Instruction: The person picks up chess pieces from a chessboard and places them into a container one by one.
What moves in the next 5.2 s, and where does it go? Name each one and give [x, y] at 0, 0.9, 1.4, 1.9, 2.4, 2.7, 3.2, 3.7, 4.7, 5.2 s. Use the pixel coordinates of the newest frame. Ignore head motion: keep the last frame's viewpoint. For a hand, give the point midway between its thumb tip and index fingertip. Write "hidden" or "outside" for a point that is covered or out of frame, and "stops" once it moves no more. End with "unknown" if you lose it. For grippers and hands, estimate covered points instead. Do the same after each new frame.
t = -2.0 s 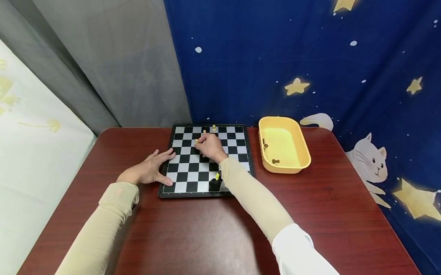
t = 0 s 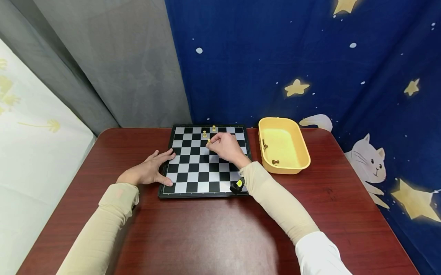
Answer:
cream chess pawn: [208, 143] [222, 136] [235, 134] [249, 134] [260, 135] [266, 135] [270, 136] hidden hidden hidden
right hand: [204, 145] [218, 139] [231, 136] [245, 137] [256, 137] [262, 138] [266, 139] [266, 139] [250, 137] [243, 137]

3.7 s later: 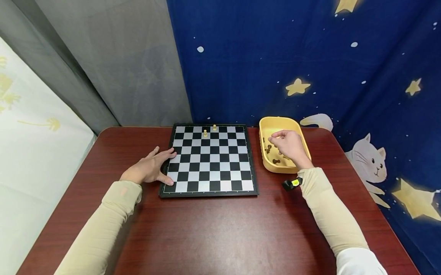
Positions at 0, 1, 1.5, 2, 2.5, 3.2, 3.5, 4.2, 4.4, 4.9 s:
right hand: [267, 138] [251, 136] [244, 137] [236, 137] [229, 137] [218, 137] [214, 136] [207, 134] [205, 134] [202, 133]

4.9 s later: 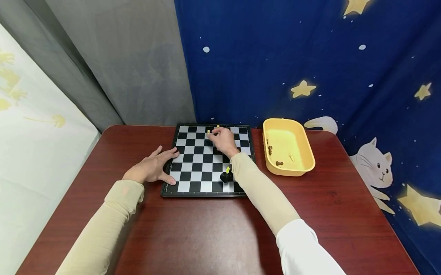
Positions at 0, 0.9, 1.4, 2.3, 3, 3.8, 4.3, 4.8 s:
cream chess pawn: [208, 134] [209, 133] [208, 133] [208, 133] [207, 133] [212, 131] [213, 129] [216, 127]

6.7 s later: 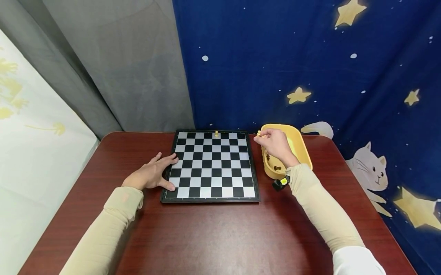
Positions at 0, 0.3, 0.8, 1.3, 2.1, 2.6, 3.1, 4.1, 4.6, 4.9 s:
cream chess pawn: [259, 134] [270, 133] [281, 137] hidden hidden hidden hidden [265, 147] stops
right hand: [253, 138] [263, 137] [275, 141] [278, 141] [264, 138] [248, 135] [235, 133] [219, 131] [215, 130] [213, 130]

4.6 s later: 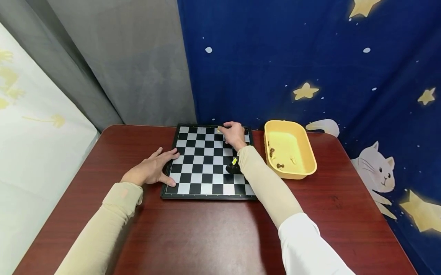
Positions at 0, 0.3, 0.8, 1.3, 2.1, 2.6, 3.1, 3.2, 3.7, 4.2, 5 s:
cream chess pawn: [219, 130] [218, 129] [218, 129] [219, 129] [219, 129] [218, 129] [219, 129] [219, 129] [220, 129] [223, 129] [240, 134]
right hand: [217, 126] [215, 125] [213, 127] [213, 129] [214, 130] [213, 129] [214, 129] [214, 130] [215, 131] [216, 131] [234, 135]

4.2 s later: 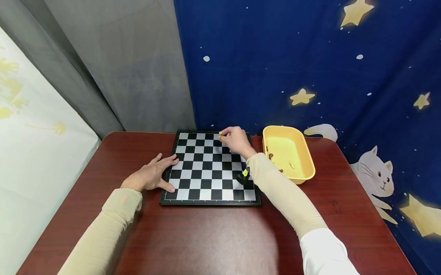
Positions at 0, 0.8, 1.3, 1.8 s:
cream chess pawn: [220, 134] [238, 139] [257, 138] [276, 138]
right hand: [215, 136] [232, 139] [251, 141] [270, 141]

